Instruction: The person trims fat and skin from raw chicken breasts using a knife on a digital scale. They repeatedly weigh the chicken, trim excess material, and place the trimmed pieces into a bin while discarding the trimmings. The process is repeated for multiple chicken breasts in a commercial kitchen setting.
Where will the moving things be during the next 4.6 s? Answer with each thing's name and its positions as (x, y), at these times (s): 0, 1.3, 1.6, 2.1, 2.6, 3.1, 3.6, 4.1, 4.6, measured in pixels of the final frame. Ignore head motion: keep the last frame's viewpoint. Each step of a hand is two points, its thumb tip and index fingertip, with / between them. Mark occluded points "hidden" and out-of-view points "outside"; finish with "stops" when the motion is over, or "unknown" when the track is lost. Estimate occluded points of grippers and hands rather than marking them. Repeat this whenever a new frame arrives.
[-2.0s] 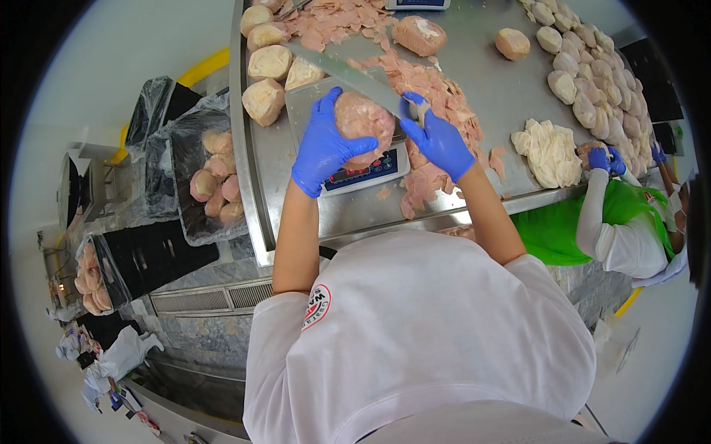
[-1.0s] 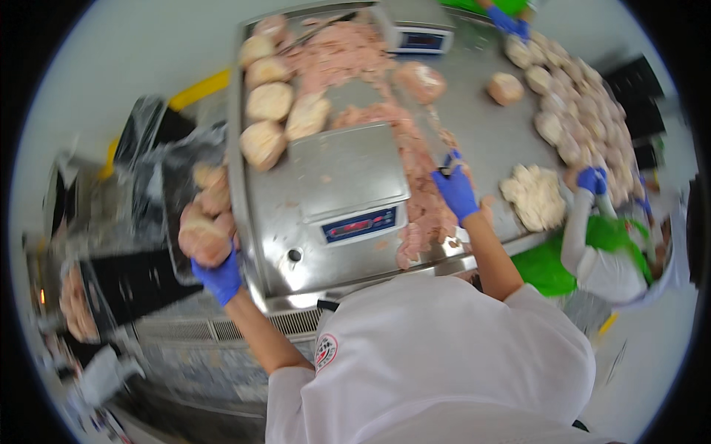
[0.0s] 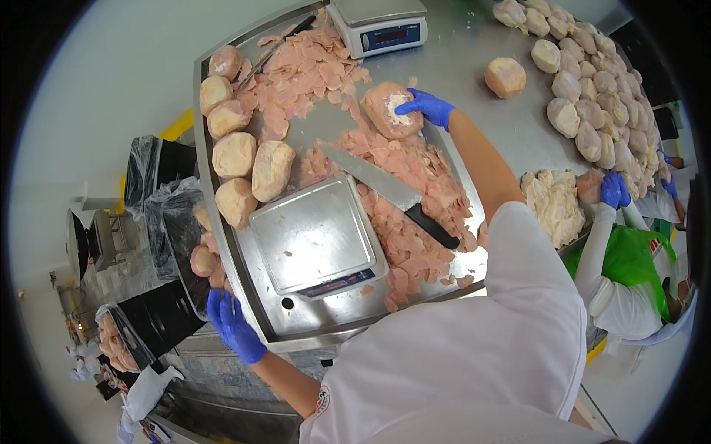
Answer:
large knife with black handle: (387, 186) (395, 168) (392, 157) (406, 154) (335, 206) (331, 235) (331, 236) (279, 218) (328, 218)
raw chicken breast with white fat patch: (392, 110) (318, 241) (318, 241) (323, 244) (312, 233) (314, 222) (314, 223) (318, 237) (330, 237)
left hand: (222, 305)/(213, 293) (310, 271)/(264, 236) (261, 275)/(231, 242) (313, 268)/(304, 212) (330, 270)/(273, 235) (319, 261)/(266, 192) (312, 249)/(274, 191) (322, 270)/(282, 198) (327, 266)/(293, 196)
right hand: (396, 109)/(390, 95) (419, 195)/(437, 165) (417, 213)/(437, 179) (415, 226)/(435, 189) (382, 264)/(394, 222) (383, 279)/(392, 231) (371, 258)/(364, 210) (327, 241)/(315, 195) (372, 234)/(356, 190)

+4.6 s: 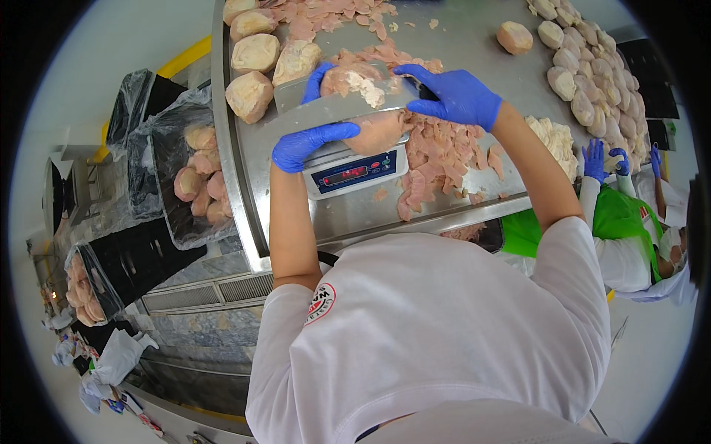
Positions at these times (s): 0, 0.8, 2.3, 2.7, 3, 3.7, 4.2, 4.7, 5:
large knife with black handle: (353, 107) (419, 58) (446, 105) (395, 88) (367, 114) (346, 98) (330, 124) (331, 126) (318, 109)
raw chicken breast with white fat patch: (364, 109) (361, 105) (375, 122) (366, 107) (372, 111) (375, 119) (312, 119) (349, 117) (353, 134)
left hand: (363, 130)/(333, 66) (361, 114)/(326, 56) (387, 77)/(332, 34) (376, 112)/(329, 45) (380, 132)/(358, 74) (371, 138)/(376, 81) (303, 96)/(298, 80) (332, 78)/(336, 68) (346, 84)/(353, 76)
right hand: (410, 108)/(397, 68) (414, 88)/(424, 55) (447, 131)/(445, 115) (427, 142)/(435, 115) (412, 154)/(424, 115) (390, 134)/(395, 87) (372, 159)/(381, 106) (380, 150)/(384, 97) (379, 140)/(375, 94)

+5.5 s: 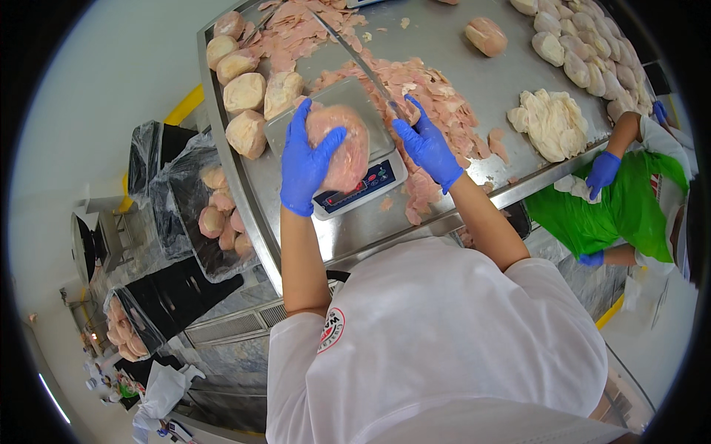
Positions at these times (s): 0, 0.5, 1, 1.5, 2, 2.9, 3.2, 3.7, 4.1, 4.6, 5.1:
large knife with black handle: (372, 78) (397, 85) (413, 87) (435, 80) (359, 132) (346, 155) (318, 126) (297, 125) (328, 145) (314, 107) (326, 64)
raw chicken breast with white fat patch: (339, 147) (336, 125) (332, 129) (332, 129) (353, 127) (348, 131) (354, 144) (344, 139) (343, 150) (337, 146) (345, 139)
left hand: (339, 133)/(309, 103) (304, 106)/(311, 91) (340, 51)/(320, 15) (324, 102)/(325, 72) (365, 142)/(320, 93) (345, 145)/(323, 94) (360, 156)/(335, 99) (347, 156)/(329, 96) (344, 162)/(330, 103) (352, 140)/(311, 96) (354, 160)/(332, 97)
right hand: (392, 125)/(410, 99) (413, 139)/(432, 111) (428, 137)/(446, 118) (436, 130)/(463, 99) (406, 166)/(426, 118) (394, 172)/(396, 119) (371, 152)/(369, 102) (355, 147)/(355, 97) (384, 159)/(375, 111) (360, 145)/(368, 103) (364, 106)/(377, 73)

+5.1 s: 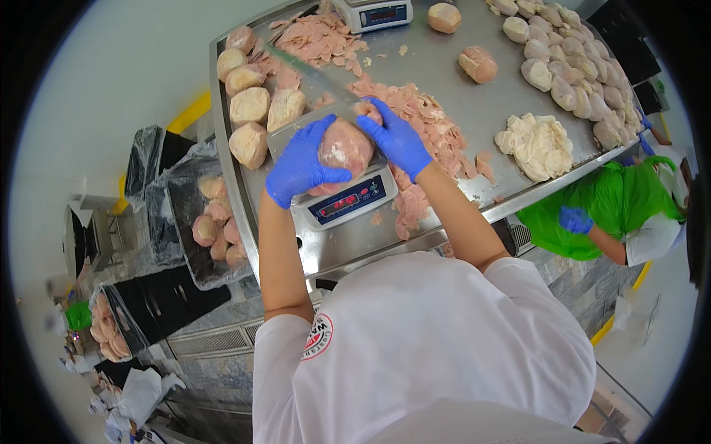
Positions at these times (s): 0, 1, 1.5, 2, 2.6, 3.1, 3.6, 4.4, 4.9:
large knife with black handle: (328, 84) (422, 113) (418, 127) (417, 131) stops
raw chicken breast with white fat patch: (341, 153) (335, 153) (335, 153) (361, 159) (220, 249) hidden hidden hidden hidden
raw chicken breast: (478, 64) (478, 64) (478, 64) (478, 64) (478, 64) (478, 64) (478, 64) (487, 121) (456, 140)
left hand: (348, 173)/(331, 115) (304, 171)/(279, 132) (339, 196)/(289, 147) (380, 190)/(326, 155) (212, 270)/(210, 252) (201, 188)/(193, 174) (248, 174)/(227, 165) (434, 168)/(434, 142) (452, 178)/(439, 156)
right hand: (360, 124)/(373, 95) (425, 155)/(446, 122) (438, 163)/(458, 134) (380, 163)/(379, 125) (312, 214)/(302, 185) (361, 190)/(386, 147) (466, 78)/(490, 60) (480, 126)/(486, 101) (495, 147)/(491, 140)

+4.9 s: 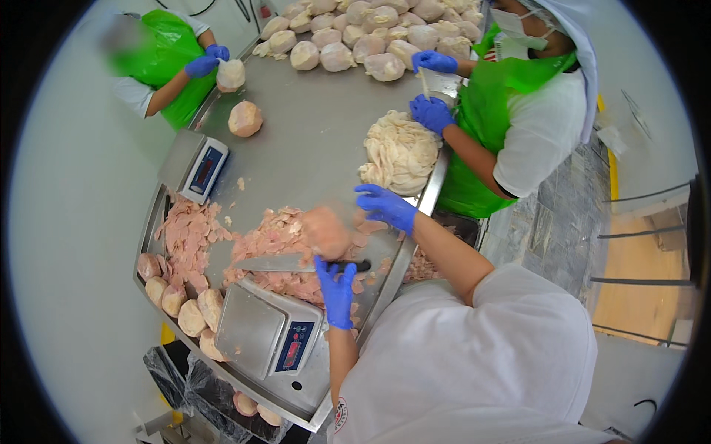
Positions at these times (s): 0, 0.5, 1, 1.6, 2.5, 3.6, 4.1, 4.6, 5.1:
large knife with black handle: (298, 263) (298, 263) (298, 263) (298, 263) (287, 256) (284, 210) (262, 346) (227, 353) (211, 318)
raw chicken breast: (324, 232) (347, 215) (347, 214) (252, 344) (238, 361) (238, 361) (241, 353) (242, 335) (255, 329)
left hand: (346, 266)/(326, 253) (337, 224)/(315, 215) (361, 231)/(322, 218) (234, 355)/(240, 333) (208, 400)/(200, 393) (351, 271)/(319, 255) (254, 365)/(211, 355) (258, 343)/(215, 340) (267, 347)/(224, 320)
right hand: (360, 202)/(356, 193) (331, 190)/(342, 182) (352, 189)/(347, 203) (274, 318)/(256, 298) (330, 267)/(306, 238) (313, 231)/(307, 211) (296, 335)/(268, 303) (258, 346)/(239, 314) (253, 320)/(237, 291)

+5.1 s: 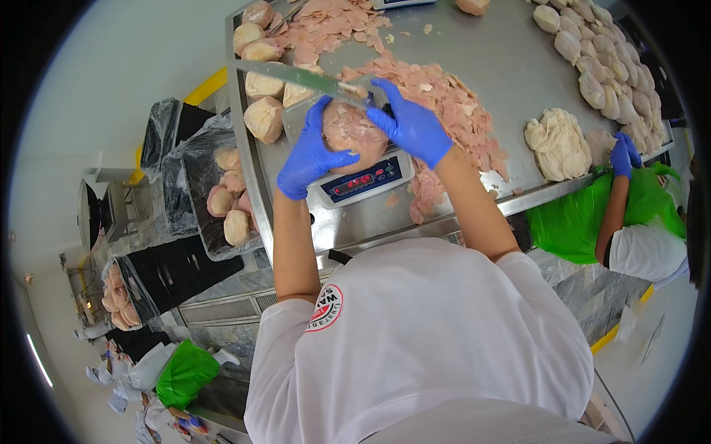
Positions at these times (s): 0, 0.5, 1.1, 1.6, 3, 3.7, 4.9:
large knife with black handle: (322, 83) (363, 152) (353, 134) (316, 112) (408, 84) (418, 99) (381, 111)
raw chicken breast: (354, 131) (358, 125) (356, 120) (353, 126) (346, 130) (341, 128) (369, 125)
left hand: (359, 156)/(328, 98) (363, 146)/(332, 94) (367, 149)/(342, 91) (356, 142)/(342, 87) (356, 118)/(362, 104) (332, 118)/(303, 81) (374, 132)/(339, 98)
right hand: (371, 120)/(379, 85) (412, 176)/(421, 139) (403, 156)/(407, 112) (376, 131)/(380, 91) (436, 132)/(445, 111) (443, 144)/(455, 116) (414, 159)/(414, 130)

